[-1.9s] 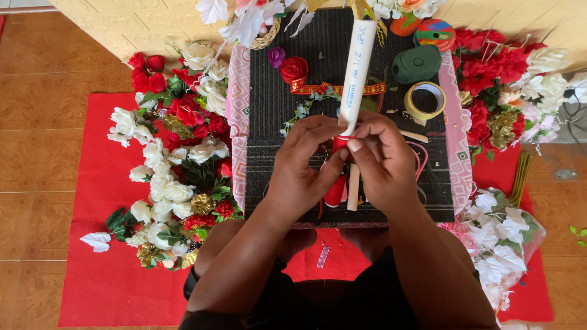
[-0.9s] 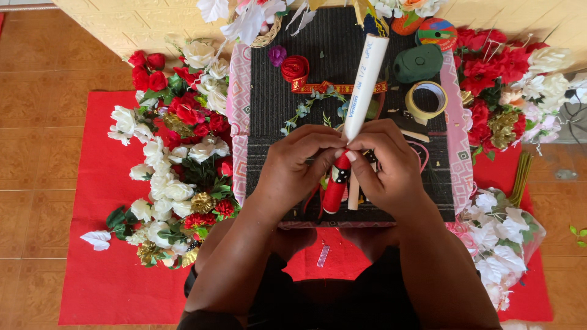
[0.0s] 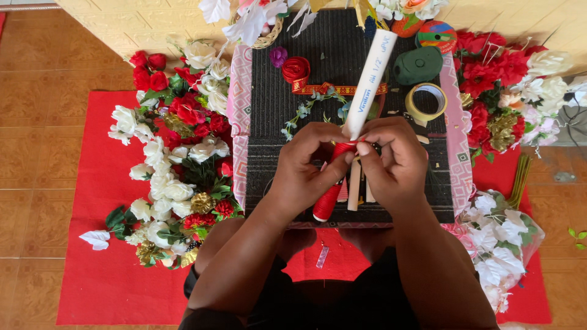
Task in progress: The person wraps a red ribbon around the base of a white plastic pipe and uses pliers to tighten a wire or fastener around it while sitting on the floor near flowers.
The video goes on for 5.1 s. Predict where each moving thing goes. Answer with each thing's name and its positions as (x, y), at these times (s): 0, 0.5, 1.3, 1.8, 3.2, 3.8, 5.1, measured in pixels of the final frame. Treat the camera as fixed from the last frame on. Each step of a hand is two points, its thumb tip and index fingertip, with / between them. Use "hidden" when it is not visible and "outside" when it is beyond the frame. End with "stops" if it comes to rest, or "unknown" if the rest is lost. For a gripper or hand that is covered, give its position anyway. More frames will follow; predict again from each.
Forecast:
red ribbon wrap: (333, 182) (333, 182) (327, 184) (328, 185) (330, 190) (334, 189) (326, 164)
left hand: (349, 155)/(345, 139) (349, 155)/(345, 138) (345, 156)/(342, 138) (346, 159)/(346, 138) (347, 163)/(345, 142) (346, 165)/(344, 141) (336, 159)/(345, 150)
right hand: (360, 142)/(365, 142) (360, 138)/(362, 133) (357, 144)/(353, 141) (357, 147)/(354, 141) (364, 155)/(362, 153) (362, 154)/(369, 144) (346, 168)/(351, 185)

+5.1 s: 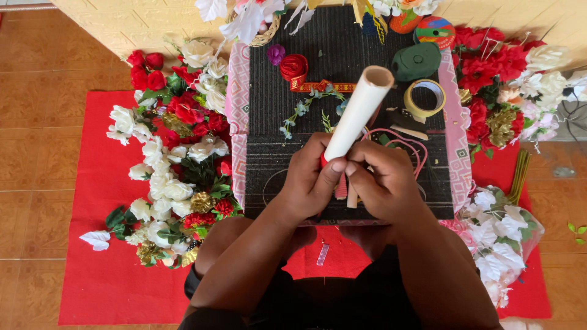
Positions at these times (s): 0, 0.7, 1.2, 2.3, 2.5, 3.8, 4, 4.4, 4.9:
white plastic pipe: (349, 128) (336, 125) (324, 129) (317, 139) (318, 133) (321, 127) (315, 127) (331, 125) (343, 121)
red ribbon wrap: (325, 161) (319, 164) (317, 166) (322, 194) (322, 189) (323, 184) (325, 187) (326, 193) (334, 180)
left hand: (335, 156)/(343, 147) (328, 160)/(338, 142) (318, 157)/(334, 148) (310, 159)/(350, 160) (308, 152)/(350, 147) (334, 153)/(340, 149) (335, 156)/(335, 149) (329, 149)/(343, 151) (331, 146)/(344, 125)
right hand: (345, 165)/(350, 182) (346, 159)/(352, 175) (336, 169)/(343, 185) (349, 152)/(347, 168) (355, 155)/(354, 168) (342, 158)/(349, 176) (334, 162)/(343, 181) (338, 162)/(347, 180) (352, 147)/(352, 149)

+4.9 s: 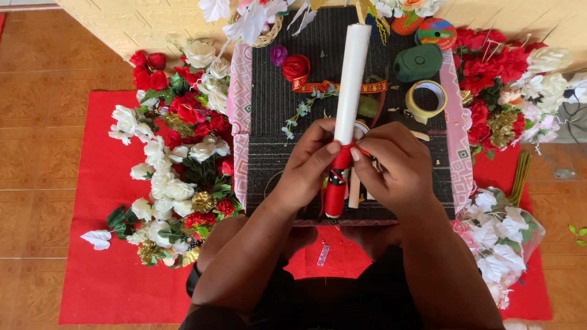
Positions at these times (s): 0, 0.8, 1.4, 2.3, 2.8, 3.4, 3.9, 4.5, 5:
white plastic pipe: (346, 121) (354, 124) (368, 120) (369, 123) (380, 119) (404, 115) (411, 117) (400, 117) (376, 121)
red ribbon wrap: (337, 180) (343, 184) (335, 180) (332, 184) (343, 178) (347, 158) (354, 161) (358, 166) (350, 187)
left hand: (333, 145)/(346, 125) (341, 147)/(345, 123) (340, 154)/(346, 131) (339, 152)/(341, 142) (350, 158)/(345, 148) (358, 165)/(352, 146) (363, 166)/(362, 143) (364, 169)/(366, 148) (362, 167)/(359, 149)
right hand: (355, 147)/(354, 149) (362, 147)/(360, 137) (362, 157)/(360, 137) (354, 163)/(353, 139) (370, 157)/(369, 136) (369, 156)/(370, 130) (369, 155)/(369, 130) (371, 156)/(371, 133) (363, 157)/(358, 135)

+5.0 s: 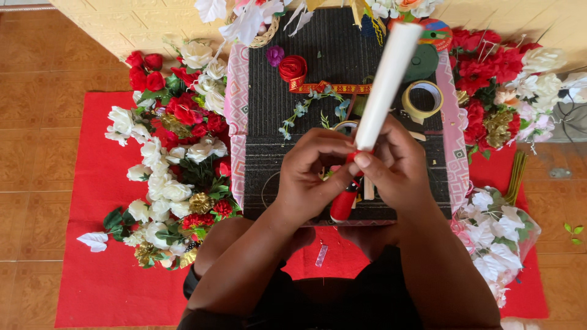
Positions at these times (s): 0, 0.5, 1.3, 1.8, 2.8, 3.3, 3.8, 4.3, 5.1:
white plastic pipe: (373, 121) (370, 116) (380, 120) (374, 124) (347, 129) (355, 126) (377, 124) (383, 122) (379, 117)
red ribbon wrap: (348, 187) (345, 181) (340, 179) (341, 185) (342, 191) (342, 192) (343, 182) (342, 162) (336, 155)
left hand: (360, 167)/(357, 149) (350, 160)/(345, 138) (344, 165)/(323, 142) (349, 155)/(361, 178) (326, 161)/(360, 181) (341, 166)/(365, 183) (346, 171)/(368, 170) (347, 167)/(361, 171) (340, 152)/(358, 147)
right hand: (360, 157)/(355, 135) (376, 147)/(359, 130) (358, 158)/(344, 139) (352, 163)/(342, 142) (352, 173)/(334, 140) (361, 159)/(339, 146) (367, 162)/(346, 144) (358, 162)/(343, 136) (363, 161)/(370, 136)

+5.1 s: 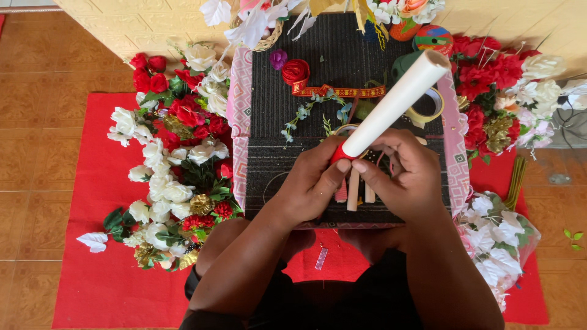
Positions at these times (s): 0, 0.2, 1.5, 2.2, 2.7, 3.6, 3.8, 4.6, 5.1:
white plastic pipe: (381, 121) (385, 121) (377, 113) (379, 111) (381, 116) (385, 122) (375, 117) (390, 126) (327, 112)
red ribbon wrap: (338, 158) (339, 158) (341, 153) (340, 151) (343, 152) (347, 154) (340, 152) (349, 161) (314, 164)
left hand: (342, 154)/(360, 150) (343, 158)/(359, 148) (346, 153)/(353, 141) (347, 154)/(350, 141) (349, 156)/(347, 146) (354, 161)/(346, 151) (351, 156)/(342, 154) (357, 164)/(355, 162) (314, 135)/(334, 125)
right hand: (365, 164)/(372, 140) (364, 161)/(366, 141) (361, 152)/(360, 149) (360, 149)/(360, 143) (358, 152)/(358, 150) (365, 151)/(363, 151) (360, 150)/(357, 147) (368, 162)/(371, 163) (402, 130)/(403, 123)

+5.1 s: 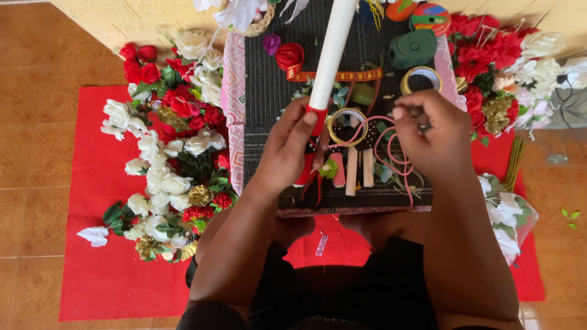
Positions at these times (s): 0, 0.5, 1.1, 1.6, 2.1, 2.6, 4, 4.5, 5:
white plastic pipe: (321, 92) (301, 91) (302, 80) (316, 91) (300, 82) (305, 69) (301, 75) (296, 73) (304, 74)
red ribbon wrap: (309, 147) (296, 138) (298, 148) (300, 159) (293, 136) (286, 126) (287, 118) stops
red-handled pliers: (316, 168) (316, 168) hidden hidden (367, 163) (400, 134) (354, 125) (344, 126) (352, 127)
left hand: (308, 116)/(329, 106) (292, 106)/(312, 98) (294, 116)/(316, 96) (299, 134)/(322, 110) (291, 125)/(302, 102) (297, 128)/(292, 98) (301, 118)/(288, 101) (297, 116)/(281, 98) (300, 119)/(290, 105)
right hand: (399, 109)/(400, 102) (362, 154)/(361, 158) (296, 190)/(312, 184) (309, 186)/(328, 184) (388, 181)/(378, 189) (408, 151)/(426, 142) (372, 133)/(382, 134) (357, 141)/(368, 139) (365, 141)/(377, 141)

